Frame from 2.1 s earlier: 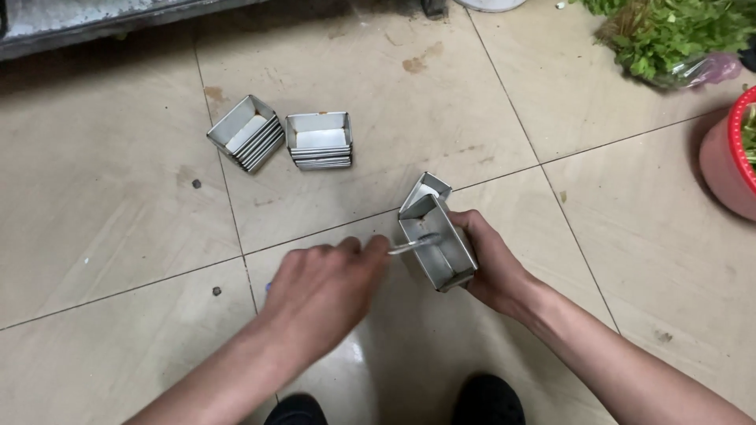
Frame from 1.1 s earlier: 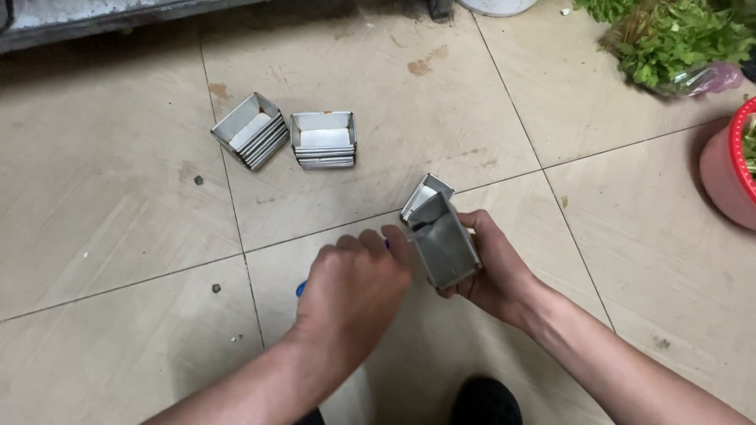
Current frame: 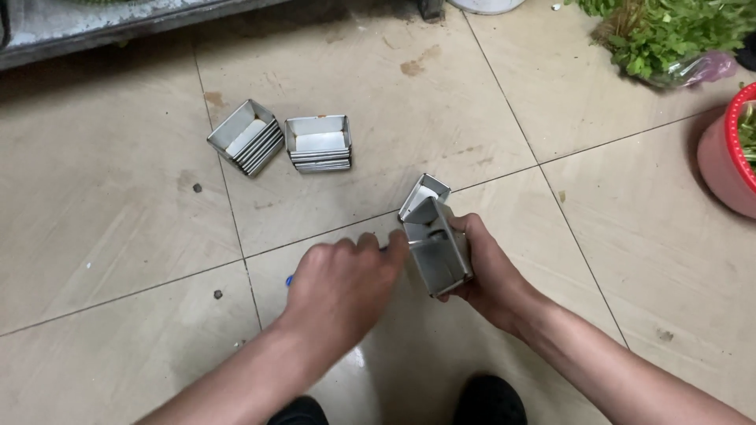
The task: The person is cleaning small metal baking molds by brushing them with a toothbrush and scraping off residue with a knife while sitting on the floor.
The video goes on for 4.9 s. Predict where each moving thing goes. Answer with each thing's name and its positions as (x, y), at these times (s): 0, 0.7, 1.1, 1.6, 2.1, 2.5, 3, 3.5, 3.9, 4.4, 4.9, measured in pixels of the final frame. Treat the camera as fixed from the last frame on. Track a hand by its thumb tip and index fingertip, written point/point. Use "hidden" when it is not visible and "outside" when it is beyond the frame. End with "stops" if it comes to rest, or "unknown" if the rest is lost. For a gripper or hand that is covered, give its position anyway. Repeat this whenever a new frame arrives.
small metal baking mold: (437, 248) (458, 228) (467, 231) (469, 228) (488, 211) (428, 225) (437, 287) (438, 266) (448, 246) (461, 237) (438, 267)
blue and white toothbrush: (378, 250) (391, 241) (380, 288) (409, 263) (393, 249) (369, 209) (389, 227) (372, 265) (396, 275) (379, 242) (375, 271)
left hand: (363, 263)/(383, 244) (392, 248)/(386, 245) (361, 297)/(379, 298) (388, 292)/(405, 270) (397, 254)/(393, 273) (381, 234)/(380, 253) (396, 247)/(382, 254) (332, 287)/(350, 284) (384, 282)/(376, 292) (360, 266)/(369, 250) (360, 287)/(371, 281)
right hand: (448, 214)/(432, 246) (485, 218)/(502, 241) (494, 215)/(450, 203) (495, 216)/(458, 197) (523, 196)/(489, 206) (470, 255)/(435, 204) (426, 242)/(407, 265) (437, 222)/(429, 246) (475, 206)/(448, 215) (498, 197)/(467, 187) (467, 230)/(443, 225)

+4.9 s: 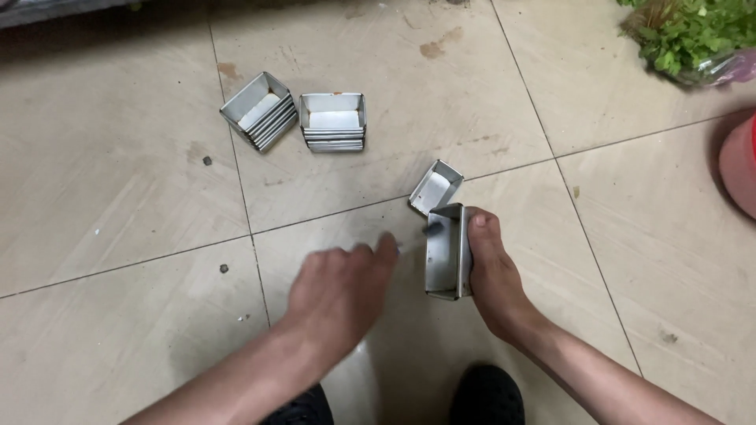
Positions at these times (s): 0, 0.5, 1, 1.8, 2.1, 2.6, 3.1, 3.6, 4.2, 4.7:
small metal baking mold: (449, 251) (447, 258) (453, 247) (476, 234) (485, 232) (483, 236) (481, 255) (479, 247) (480, 242) (497, 228)
blue and white toothbrush: (384, 251) (393, 276) (379, 229) (375, 200) (432, 234) (435, 247) (423, 250) (403, 246) (418, 276) (447, 244)
left hand: (368, 267)/(379, 262) (369, 279)/(380, 276) (359, 250)/(361, 254) (383, 203)/(354, 225) (399, 264)/(413, 255) (401, 269)/(412, 279) (377, 251)/(386, 267) (387, 270)/(383, 275) (430, 284)/(401, 301) (439, 261)/(428, 284)
right hand: (483, 215)/(456, 210) (474, 211)/(449, 206) (467, 203)/(456, 208) (488, 201)/(478, 217) (523, 179)/(486, 175) (506, 183)/(472, 184) (477, 194)/(450, 205) (487, 186)/(458, 197) (495, 183)/(462, 191) (547, 172)/(512, 172)

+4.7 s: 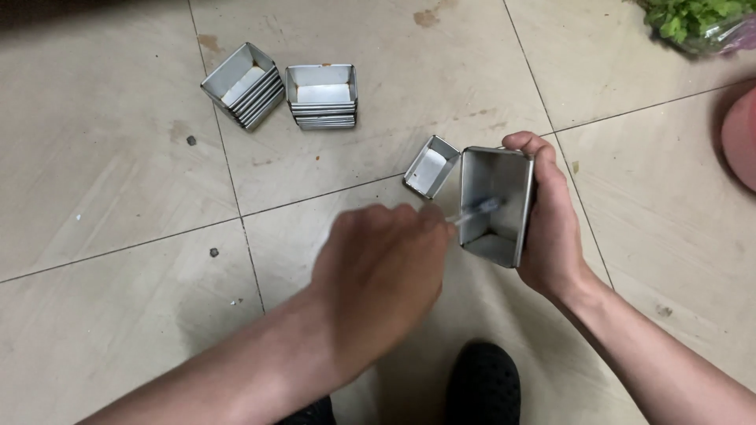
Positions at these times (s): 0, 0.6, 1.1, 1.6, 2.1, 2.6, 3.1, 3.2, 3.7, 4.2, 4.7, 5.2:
small metal baking mold: (495, 207) (500, 206) (517, 203) (539, 197) (549, 202) (559, 184) (530, 179) (529, 180) (509, 189) (390, 230) (352, 206) hidden
blue and white toothbrush: (443, 224) (448, 229) (417, 271) (419, 241) (427, 227) (430, 185) (411, 175) (415, 180) (405, 186) (271, 228) (278, 240) hidden
left hand: (435, 242)/(423, 266) (421, 253)/(430, 270) (394, 286)/(409, 297) (419, 251)/(385, 272) (424, 242)/(394, 260) (423, 198)/(395, 221) (420, 198)/(401, 214) (423, 202)/(405, 216) (399, 220)/(387, 204) (258, 245)/(265, 242) (270, 289)/(269, 236) (289, 221)/(316, 181)
right hand: (547, 147)/(511, 147) (557, 152)/(521, 139) (568, 146)/(535, 135) (571, 137)/(521, 148) (578, 135)/(531, 150) (573, 134)/(540, 139) (544, 144)/(523, 151) (545, 143)/(513, 145) (536, 147)/(482, 144) (403, 190)/(389, 204) (359, 166)/(370, 158) (257, 209)/(230, 211)

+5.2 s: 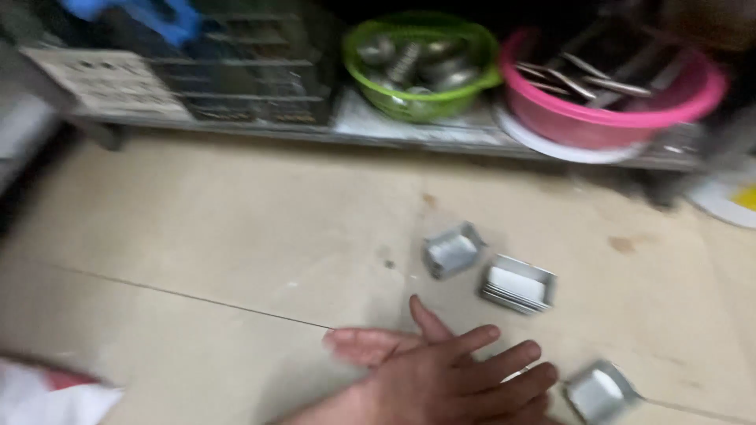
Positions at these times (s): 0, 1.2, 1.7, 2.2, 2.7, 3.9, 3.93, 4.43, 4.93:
wooden-handled knife: hidden hidden hidden hidden hidden outside outside outside (266, 57)
left hand: (487, 391)/(535, 378) outside outside outside outside outside outside (41, 2)/outside outside
right hand: (446, 351)/(418, 336) outside outside outside outside outside outside outside (292, 93)/(291, 97)

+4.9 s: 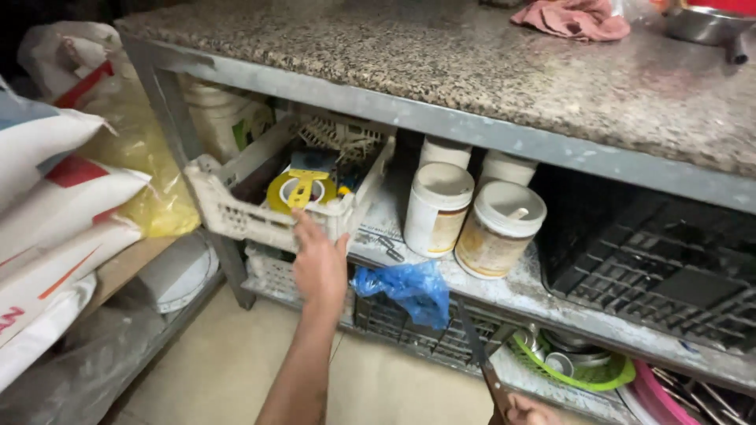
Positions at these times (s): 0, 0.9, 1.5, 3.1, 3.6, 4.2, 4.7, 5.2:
white plastic crate: (295, 189) (487, 351) hidden hidden hidden hidden hidden hidden
wooden-handled knife: (482, 360) outside outside outside outside outside outside outside
left hand: (349, 232)/(301, 210) outside outside outside outside outside outside outside
right hand: (511, 409)/(510, 412) outside outside outside outside outside outside outside

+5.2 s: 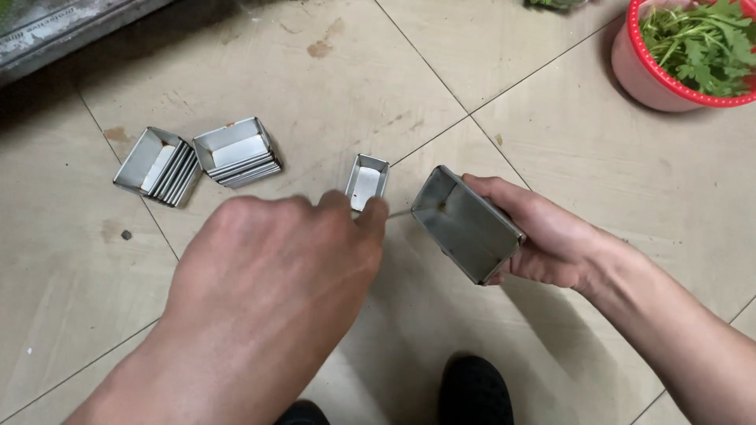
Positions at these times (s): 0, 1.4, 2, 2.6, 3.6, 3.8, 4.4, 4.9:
small metal baking mold: (467, 224) (473, 226) (492, 188) (472, 185) (464, 192) (460, 202) (472, 218) (475, 199)
wooden-handled knife: (390, 216) (386, 228) (300, 230) (313, 130) (383, 113) (393, 109) (414, 123) (359, 190)
left hand: (314, 242)/(340, 248) (322, 256)/(357, 239) (245, 249)/(273, 236) (315, 185)/(306, 212) (380, 187)/(334, 206) (387, 193)/(345, 211) (387, 201)/(342, 210) (323, 215)/(318, 214)
right hand: (457, 189)/(458, 219) (468, 197)/(458, 218) (487, 205)/(507, 179) (483, 205)/(494, 171) (499, 184)/(432, 182) (496, 181)/(430, 188) (501, 179)/(438, 218) (492, 169)/(449, 179)

